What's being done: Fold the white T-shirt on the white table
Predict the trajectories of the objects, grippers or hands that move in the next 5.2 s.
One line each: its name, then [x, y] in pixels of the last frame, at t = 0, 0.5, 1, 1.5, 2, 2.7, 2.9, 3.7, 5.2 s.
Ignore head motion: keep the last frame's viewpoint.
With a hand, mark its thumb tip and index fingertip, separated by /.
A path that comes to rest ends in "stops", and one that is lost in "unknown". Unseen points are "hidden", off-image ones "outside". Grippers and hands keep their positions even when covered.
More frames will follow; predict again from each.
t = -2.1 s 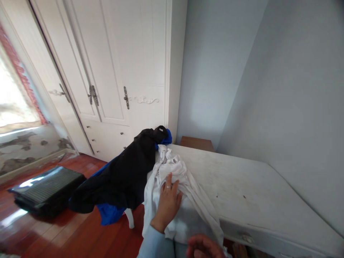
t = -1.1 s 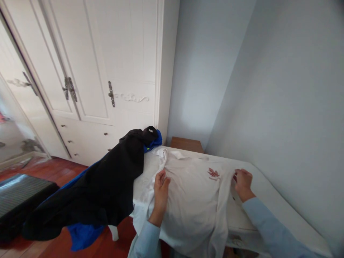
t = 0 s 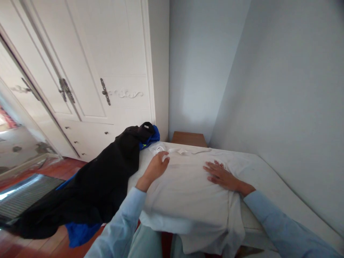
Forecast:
white T-shirt with red logo: [191, 193] [194, 187] [195, 188] [196, 191] stops
left hand: [168, 158]/[169, 154] [159, 150]/[158, 153] [163, 147]/[157, 147] [187, 157]/[184, 151] [186, 157]/[184, 152] [186, 157]/[184, 152] [185, 157]/[184, 152] [185, 157]/[184, 152] [181, 152]/[176, 147]
right hand: [207, 177]/[202, 168] [216, 183]/[208, 168] [218, 179]/[210, 166] [229, 154]/[228, 153] [240, 160]/[238, 158] [236, 158]/[237, 158] [235, 157]/[235, 158] [234, 156]/[236, 157] [241, 166]/[238, 161]

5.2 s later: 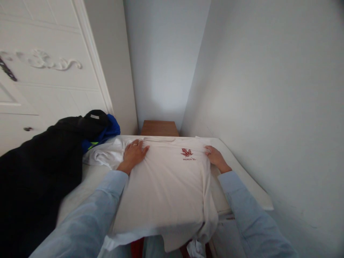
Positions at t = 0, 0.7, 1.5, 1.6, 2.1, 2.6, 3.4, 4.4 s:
left hand: [147, 147]/[142, 141] [147, 147]/[142, 141] [147, 147]/[142, 140] [147, 147]/[143, 140] [147, 148]/[143, 141] [147, 152]/[147, 146] [139, 180]/[134, 168] [139, 178]/[133, 167]
right hand: [206, 152]/[204, 147] [196, 155]/[202, 144] [227, 241]/[229, 229] [218, 247]/[218, 245] [227, 244]/[220, 239] [208, 208]/[202, 206] [183, 148]/[182, 144] [215, 144]/[213, 146]

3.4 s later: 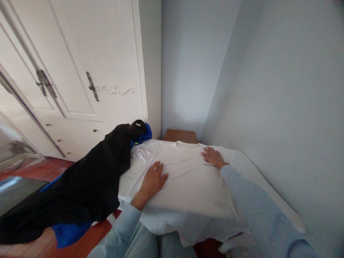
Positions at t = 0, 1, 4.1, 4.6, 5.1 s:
right hand: [204, 155]/[202, 151] [236, 154]/[234, 156] unknown

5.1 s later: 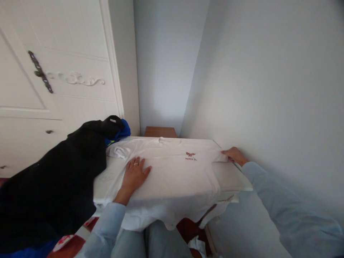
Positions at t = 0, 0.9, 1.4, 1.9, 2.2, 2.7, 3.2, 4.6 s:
left hand: [149, 167]/[143, 160] [131, 155]/[129, 152] [114, 151]/[112, 150] unknown

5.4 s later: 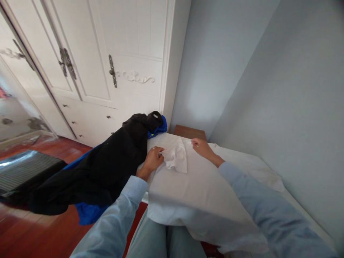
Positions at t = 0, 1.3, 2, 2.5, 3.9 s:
left hand: [160, 157]/[165, 151] [162, 155]/[166, 154] [165, 156]/[167, 152] [169, 158]/[169, 154] [168, 157]/[169, 156]
right hand: [195, 146]/[191, 143] [169, 164]/[166, 159] [181, 157]/[180, 153] [178, 148]/[182, 148] [177, 142]/[170, 138]

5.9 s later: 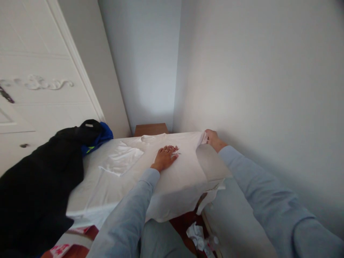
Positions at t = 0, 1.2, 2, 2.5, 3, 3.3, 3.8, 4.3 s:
right hand: [200, 131]/[199, 132] [181, 153]/[178, 149] [172, 150]/[168, 148] [131, 162]/[128, 156] [128, 152]/[129, 154] [126, 149]/[117, 150] [124, 149]/[116, 146] [114, 152]/[106, 153]

